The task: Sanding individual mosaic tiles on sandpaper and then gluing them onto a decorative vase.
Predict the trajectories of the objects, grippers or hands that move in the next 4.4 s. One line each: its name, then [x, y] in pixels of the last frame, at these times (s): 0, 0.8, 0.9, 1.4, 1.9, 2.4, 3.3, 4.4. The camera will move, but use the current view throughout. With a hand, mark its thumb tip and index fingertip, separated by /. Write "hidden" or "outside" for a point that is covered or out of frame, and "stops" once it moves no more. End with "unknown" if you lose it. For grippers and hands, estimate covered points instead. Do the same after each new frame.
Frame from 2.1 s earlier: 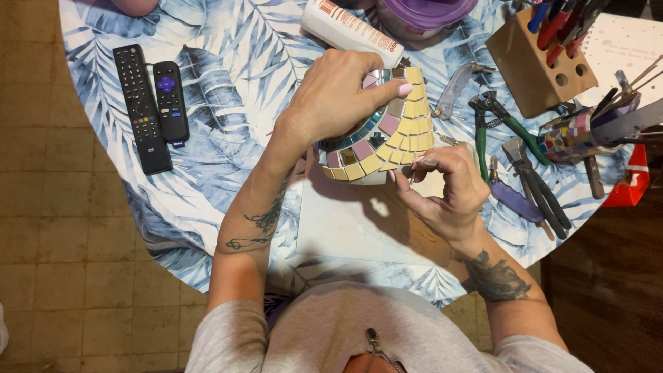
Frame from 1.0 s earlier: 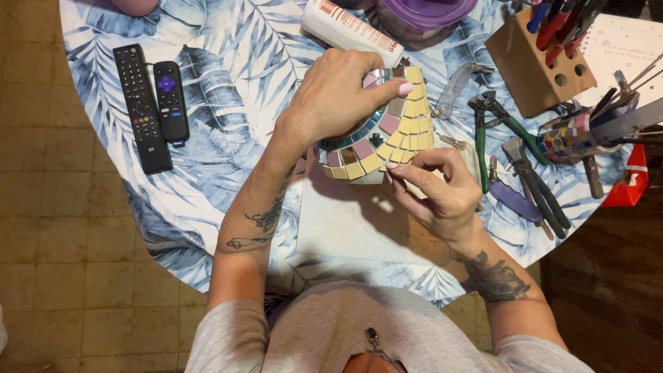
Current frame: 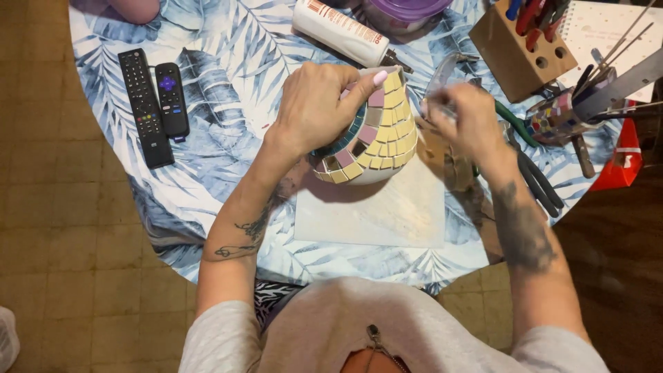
mosaic-tiled vase: [367, 128] [353, 118] [351, 114] [358, 104] [365, 98] [362, 99] stops
white glue bottle with red lettering: [342, 31] [494, 26] [534, 25] [497, 86] [527, 63] [504, 86] [502, 105] [524, 70]
left hand: [379, 74]/[337, 107] [375, 55]/[329, 89] [375, 50]/[326, 80] [374, 41]/[328, 69] stops

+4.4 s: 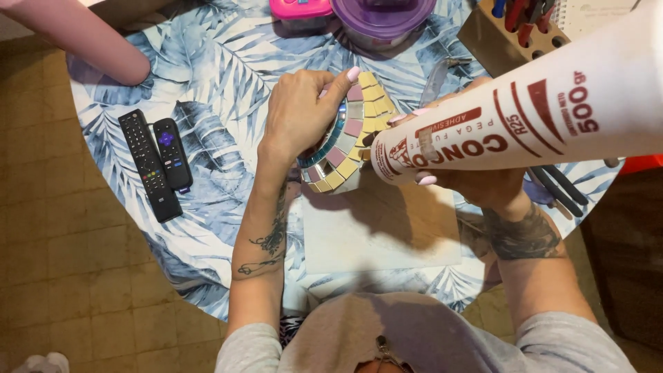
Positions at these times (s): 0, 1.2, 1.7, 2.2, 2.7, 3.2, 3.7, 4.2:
mosaic-tiled vase: [347, 135] [349, 135] [350, 135] [350, 136] [360, 138] [362, 138] [358, 140] [351, 138]
white glue bottle with red lettering: [502, 122] [505, 134] [496, 140] [485, 60] [394, 82] [394, 91] stops
small yellow mosaic tile: [431, 168] [431, 168] [431, 168] [431, 168] [430, 171] [429, 174] [441, 150] [385, 182]
right hand: [486, 142]/[463, 103] [434, 184]/[462, 117] [419, 192]/[448, 116] [465, 89]/[469, 52] [403, 109]/[402, 74] [433, 167]/[444, 158] [445, 152]/[448, 150] [387, 186]/[388, 175]

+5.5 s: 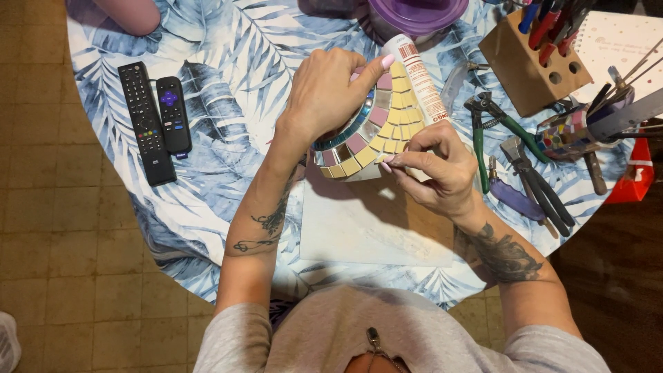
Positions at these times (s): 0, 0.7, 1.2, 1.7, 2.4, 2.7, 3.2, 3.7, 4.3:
right hand: [387, 162]/[391, 156] [390, 163]/[397, 154] [371, 219]/[383, 161] [369, 210]/[382, 159] [366, 204]/[381, 158] [367, 201]/[383, 158] [397, 198]/[429, 149] [371, 207]/[388, 160] [367, 200]/[389, 158]

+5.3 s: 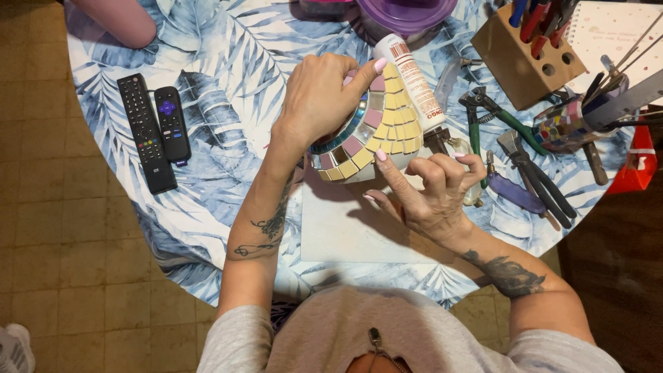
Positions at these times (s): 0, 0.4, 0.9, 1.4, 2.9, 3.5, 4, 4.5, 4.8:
right hand: [367, 194]/[382, 156] [367, 193]/[383, 156] [367, 193]/[382, 156] [366, 211]/[379, 174] [368, 196]/[382, 160] [369, 197]/[382, 159] [370, 196]/[382, 160] [370, 209]/[378, 179] [374, 215]/[376, 184]

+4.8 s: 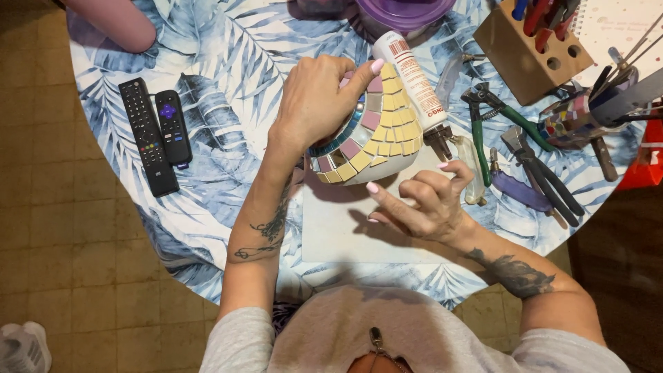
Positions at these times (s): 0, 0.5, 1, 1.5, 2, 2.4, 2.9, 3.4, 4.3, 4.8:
left hand: [378, 61]/[331, 96] [378, 61]/[330, 96] [378, 62]/[331, 97] [378, 63]/[333, 98] [379, 62]/[335, 99] [381, 67]/[330, 100] [384, 70]/[353, 109] [384, 70]/[362, 107] [385, 69]/[355, 110] [385, 70]/[355, 110]
right hand: [371, 217]/[373, 186] [387, 200]/[407, 147] [371, 205]/[382, 159] [367, 199]/[379, 161] [372, 200]/[384, 160] [391, 177]/[406, 166] [388, 171]/[397, 165] stops

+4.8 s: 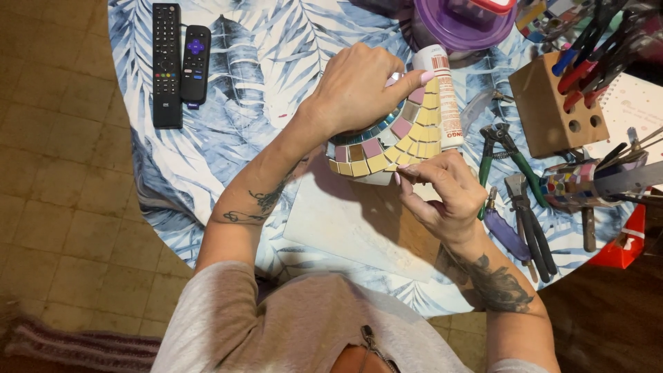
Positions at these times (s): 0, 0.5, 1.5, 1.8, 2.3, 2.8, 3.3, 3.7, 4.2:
mosaic-tiled vase: [384, 132] [385, 132] [390, 129] [389, 129] [389, 129] [389, 128] [388, 129] [395, 129] [399, 131]
left hand: [429, 74]/[385, 104] [430, 74]/[386, 104] [431, 72]/[375, 95] [431, 71]/[373, 92] [430, 72]/[374, 93] [431, 70]/[372, 90] [430, 72]/[374, 92] [431, 70]/[376, 91] [430, 61]/[369, 88]
right hand: [400, 171]/[408, 167] [402, 171]/[408, 166] [389, 206]/[393, 167] [387, 203]/[394, 168] [381, 235]/[378, 213] [387, 212]/[397, 169] [384, 202]/[395, 165] [419, 205]/[469, 166] [407, 206]/[420, 194]

